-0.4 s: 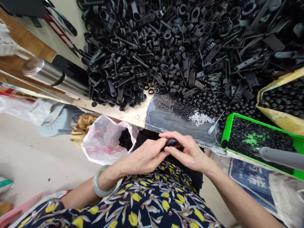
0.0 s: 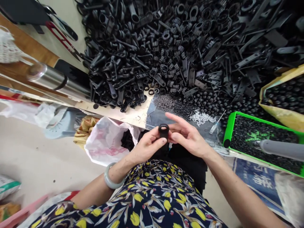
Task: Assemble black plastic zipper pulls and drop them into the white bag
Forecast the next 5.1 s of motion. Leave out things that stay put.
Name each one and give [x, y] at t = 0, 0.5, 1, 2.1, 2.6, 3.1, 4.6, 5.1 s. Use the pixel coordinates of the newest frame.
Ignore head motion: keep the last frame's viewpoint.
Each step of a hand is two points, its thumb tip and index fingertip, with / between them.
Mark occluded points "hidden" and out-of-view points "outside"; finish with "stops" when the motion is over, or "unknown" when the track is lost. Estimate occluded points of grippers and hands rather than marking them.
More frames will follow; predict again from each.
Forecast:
black ring-ended zipper pull body: [163, 132] [163, 128] [163, 127] [170, 125] [168, 123] [172, 126] [174, 124] [172, 122]
flat black plastic cover piece: hidden hidden hidden hidden hidden [193, 125] [177, 129] [175, 128]
left hand: [167, 138]/[170, 135] [166, 131]/[168, 119] [169, 130]/[173, 126] [171, 129]/[173, 131] [175, 125]/[174, 123] [178, 123]/[177, 125] [178, 128]/[178, 118] [178, 129]/[178, 120]
right hand: [171, 135]/[166, 115] [161, 139]/[163, 132] [163, 135]/[163, 141] [165, 129]/[163, 120] [169, 134]/[173, 121] [199, 129]/[193, 123] [179, 137]/[179, 128] [177, 137]/[176, 128]

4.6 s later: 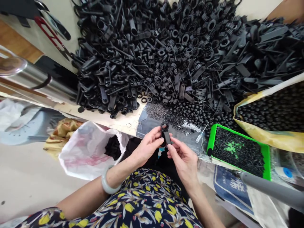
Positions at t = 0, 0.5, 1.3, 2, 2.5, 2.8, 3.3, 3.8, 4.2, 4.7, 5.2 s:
black ring-ended zipper pull body: [164, 133] [163, 132] [165, 135] [152, 131] [171, 134] [171, 134] [171, 134] hidden hidden hidden hidden
flat black plastic cover piece: [167, 138] [166, 137] [160, 136] [156, 136] [187, 134] [187, 130] [184, 130] [183, 131] [183, 130] [185, 131] [185, 131]
left hand: [168, 138]/[169, 128] [168, 139]/[169, 130] [168, 139]/[170, 138] [149, 130]/[146, 123] [171, 136]/[174, 134] [172, 137]/[174, 132] [172, 135]/[174, 135] [191, 115]/[190, 113] [191, 117]/[193, 116] [176, 134]/[179, 132] [176, 135]/[179, 133]
right hand: [169, 146]/[169, 137] [167, 146]/[166, 137] [169, 142]/[171, 132] [159, 139]/[156, 131] [190, 136]/[188, 137] [188, 133]/[187, 134] [186, 133]/[187, 137] [187, 135]/[187, 137] [188, 136]/[186, 138] [183, 135]/[181, 135] [180, 133]/[179, 133]

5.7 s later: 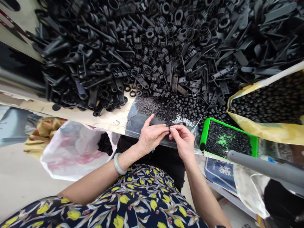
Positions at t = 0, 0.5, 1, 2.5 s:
right hand: [172, 129]/[171, 128] [180, 134]/[180, 134] [180, 135]/[179, 136] [171, 134]/[170, 129]

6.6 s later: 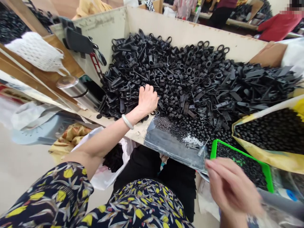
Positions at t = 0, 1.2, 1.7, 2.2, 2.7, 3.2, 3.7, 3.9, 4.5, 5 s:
left hand: [160, 98]/[157, 99] [158, 131]/[162, 132] [158, 126]/[161, 128] [168, 134]/[165, 136] [171, 131]/[170, 133] [178, 140]/[175, 144] [176, 143]/[172, 147] [177, 142]/[172, 147] [179, 144]/[177, 148] [180, 143]/[177, 147]
right hand: [203, 167]/[203, 162] [174, 135]/[174, 137] [171, 137]/[170, 138] [175, 143]/[173, 144] [177, 145]/[175, 145] [177, 140]/[174, 141] [175, 142]/[173, 144] [175, 142]/[173, 144] [179, 144]/[177, 145] [178, 147]/[176, 142]

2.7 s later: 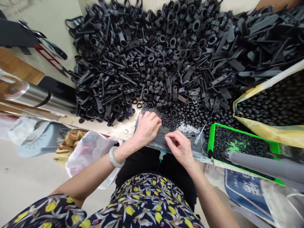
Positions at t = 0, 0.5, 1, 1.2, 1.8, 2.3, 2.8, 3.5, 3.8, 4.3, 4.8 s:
black ring-ended zipper pull body: [139, 131] [139, 131] [139, 131] [139, 131] [139, 131] [139, 131] [139, 131] [146, 133] [151, 140] [154, 143] [154, 144]
tiny metal spring: hidden [162, 134] [160, 136] [161, 136] [164, 137] [164, 136] [162, 138] [155, 140] [156, 140] hidden hidden
left hand: [160, 123]/[160, 126] [164, 135]/[163, 139] [162, 138]/[160, 142] [163, 137]/[160, 142] [166, 139]/[165, 143] [166, 138]/[165, 141] [164, 139]/[165, 145] [152, 138]/[152, 135] [158, 146]/[158, 142] [160, 152]/[162, 144] [161, 154]/[163, 140]
right hand: [168, 137]/[165, 138] [165, 134]/[163, 135] [163, 137]/[161, 138] [163, 137]/[162, 138] [167, 138]/[165, 139] [167, 141]/[163, 137] [166, 141]/[163, 139] [158, 142]/[154, 140] [159, 142]/[157, 140] [162, 146]/[156, 143] [162, 147]/[158, 144]

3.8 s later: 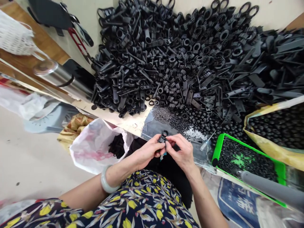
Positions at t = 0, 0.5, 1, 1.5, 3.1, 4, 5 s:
black ring-ended zipper pull body: [162, 138] [164, 142] [165, 143] [165, 144] [164, 144] [161, 144] [163, 142]
left hand: [168, 145]/[167, 142] [167, 151]/[170, 144] [168, 153]/[171, 141] [168, 155]/[170, 141] [166, 156]/[168, 141] [163, 161]/[167, 145] [164, 156]/[167, 142]
right hand: [168, 142]/[166, 139] [169, 146]/[165, 142] [170, 147]/[166, 144] [169, 148]/[167, 145] [170, 145]/[168, 145] [172, 152]/[163, 148] [167, 142]/[168, 144]

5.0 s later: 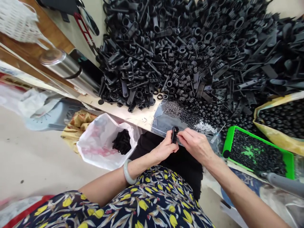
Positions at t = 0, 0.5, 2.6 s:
right hand: [179, 135]/[179, 137] [181, 135]/[179, 139] [227, 187]/[221, 171]

